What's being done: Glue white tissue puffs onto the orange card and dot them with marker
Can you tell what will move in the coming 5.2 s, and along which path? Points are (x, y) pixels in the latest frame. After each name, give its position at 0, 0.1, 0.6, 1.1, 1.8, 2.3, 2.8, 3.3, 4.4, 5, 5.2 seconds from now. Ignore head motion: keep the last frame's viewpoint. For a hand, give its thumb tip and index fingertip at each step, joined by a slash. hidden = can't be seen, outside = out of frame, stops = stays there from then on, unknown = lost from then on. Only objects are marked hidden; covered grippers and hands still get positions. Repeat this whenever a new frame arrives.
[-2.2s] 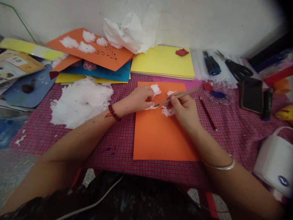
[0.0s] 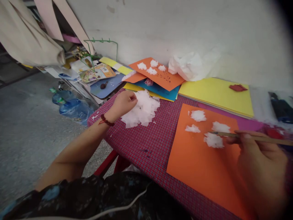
wooden-handled craft tool: (253, 138) (252, 138) (256, 138) (266, 140) (220, 138) (229, 135) (246, 139) (220, 137) (233, 131) (245, 136) (250, 137)
small white tissue square: hidden hidden hidden (159, 108) (183, 122) (192, 131) (194, 130) (195, 129) hidden hidden hidden
left hand: (136, 101)/(135, 102) (135, 97)/(135, 99) (139, 100)/(142, 98) (157, 116)/(159, 110) (182, 121)/(183, 122) (189, 130)/(192, 130) (190, 128)/(192, 129) (192, 127)/(193, 127) (182, 109)/(185, 110) (135, 111)/(139, 109) (144, 113)/(147, 114)
right hand: (242, 134)/(235, 134) (243, 134)/(235, 134) (244, 133)/(238, 133) (243, 135)/(240, 133) (210, 135)/(201, 133) (218, 130)/(213, 131) (232, 132)/(223, 133) (210, 134)/(203, 133) (223, 128)/(220, 130) (246, 131)/(237, 132) (244, 133)/(234, 135)

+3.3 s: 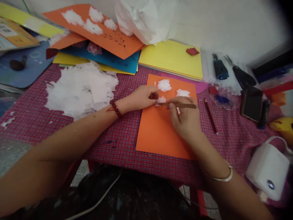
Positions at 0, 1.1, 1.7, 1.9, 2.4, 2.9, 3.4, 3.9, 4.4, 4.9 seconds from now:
wooden-handled craft tool: (178, 105) (187, 96) (196, 98) (200, 98) (210, 98) (190, 111) (190, 111) (201, 104) (198, 100) (193, 98)
small white tissue square: hidden hidden hidden hidden (101, 88) (167, 116) (161, 124) (175, 95) (159, 94) (165, 108)
small white tissue square: hidden hidden hidden hidden hidden hidden (169, 119) (163, 135) stops
left hand: (155, 102)/(157, 101) (139, 81)/(143, 82) (75, 97)/(82, 94) (94, 98)/(101, 99) (102, 90)/(100, 90) (165, 117)/(161, 117) (155, 127)/(161, 128) (170, 92)/(163, 94) (156, 94)/(155, 92) (164, 103)/(164, 105)
right hand: (169, 104)/(165, 105) (180, 95)/(178, 98) (197, 93)/(191, 96) (196, 95)/(188, 100) (195, 94)/(194, 97) (176, 112)/(178, 109) (177, 111)/(178, 111) (191, 100)/(188, 100) (189, 95)/(182, 105) (185, 92)/(177, 100)

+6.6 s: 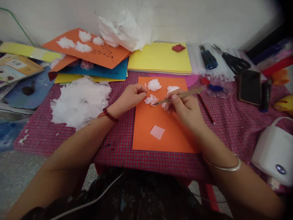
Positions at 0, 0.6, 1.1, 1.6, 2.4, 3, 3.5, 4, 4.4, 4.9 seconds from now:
wooden-handled craft tool: (179, 96) (180, 94) (190, 92) (186, 93) (176, 95) (173, 100) (168, 105) (176, 99) (183, 97) (182, 97)
small white tissue square: (157, 132) (157, 132) (159, 133) (162, 132) (147, 104) (152, 104) (152, 101) hidden hidden hidden
left hand: (144, 95)/(148, 97) (154, 121)/(156, 122) (153, 127)/(153, 129) (159, 129)/(158, 131) (146, 101)/(146, 103) (152, 100)/(151, 101) (146, 99)/(151, 100) (140, 91)/(144, 91) (90, 98)/(90, 98) (97, 107)/(95, 110)
right hand: (171, 93)/(167, 101) (170, 92)/(166, 100) (179, 87)/(173, 96) (177, 89)/(172, 98) (167, 92)/(164, 98) (165, 98)/(161, 105) (162, 104)/(157, 106) (167, 98)/(164, 105) (173, 96)/(170, 101) (172, 96)/(170, 100)

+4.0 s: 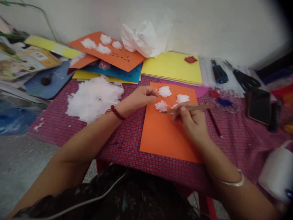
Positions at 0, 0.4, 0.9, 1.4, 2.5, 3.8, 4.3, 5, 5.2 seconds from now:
wooden-handled craft tool: (189, 108) (196, 107) (195, 107) (199, 106) (194, 106) (190, 106) stops
small white tissue square: hidden hidden (109, 111) (156, 92) (163, 108) stops
left hand: (153, 96)/(157, 96) (107, 96)/(107, 96) (111, 105)/(109, 108) (154, 95)/(151, 94) (159, 103)/(161, 107) (160, 103)/(162, 104) stops
right hand: (180, 106)/(175, 112) (186, 105)/(182, 109) (186, 104)/(182, 108) (191, 101)/(185, 106) (185, 102)/(178, 108) (181, 103)/(175, 109) (183, 102)/(176, 108) (183, 102)/(177, 109) (184, 100)/(178, 106)

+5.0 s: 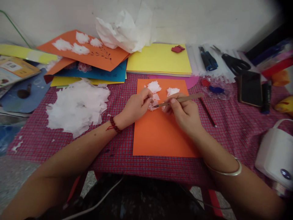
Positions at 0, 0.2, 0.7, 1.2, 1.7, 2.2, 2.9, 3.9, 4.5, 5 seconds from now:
wooden-handled craft tool: (179, 100) (180, 99) (187, 96) (174, 98) (183, 97) (178, 97) (182, 97) (189, 97) (177, 102) (174, 101)
small white tissue square: hidden hidden hidden hidden hidden hidden hidden (93, 120) (141, 96) (145, 108)
left hand: (149, 100)/(151, 100) (148, 100)/(151, 101) (148, 106)/(150, 109) (147, 101)/(149, 99) (149, 106)/(148, 111) (148, 102)/(147, 106) (78, 119)/(79, 120) (89, 121)/(88, 122) (139, 96)/(138, 98) (144, 107)/(149, 109)
right hand: (170, 97)/(166, 105) (172, 95)/(167, 102) (178, 92)/(172, 99) (165, 97)/(162, 105) (174, 93)/(172, 103) (168, 95)/(166, 100) (178, 92)/(176, 99) (178, 96)/(175, 98) (167, 99)/(165, 104) (167, 98)/(165, 101)

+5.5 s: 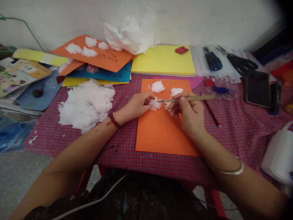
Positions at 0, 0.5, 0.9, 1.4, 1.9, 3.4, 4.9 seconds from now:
wooden-handled craft tool: (187, 99) (172, 113) (180, 103) (186, 98) (185, 99) (183, 101) (189, 92)
small white tissue square: (134, 113) (134, 113) (134, 113) (136, 107) (139, 102) (157, 106) hidden
left hand: (150, 106)/(154, 101) (144, 100)/(151, 101) (142, 100)/(145, 98) (134, 117)/(133, 116) (138, 103)/(137, 105) (155, 105)/(154, 107) (108, 125)/(106, 119)
right hand: (178, 95)/(174, 99) (164, 112)/(157, 111) (172, 102)/(167, 105) (180, 93)/(177, 100) (176, 96)/(177, 102) (174, 96)/(173, 104) (187, 91)/(187, 91)

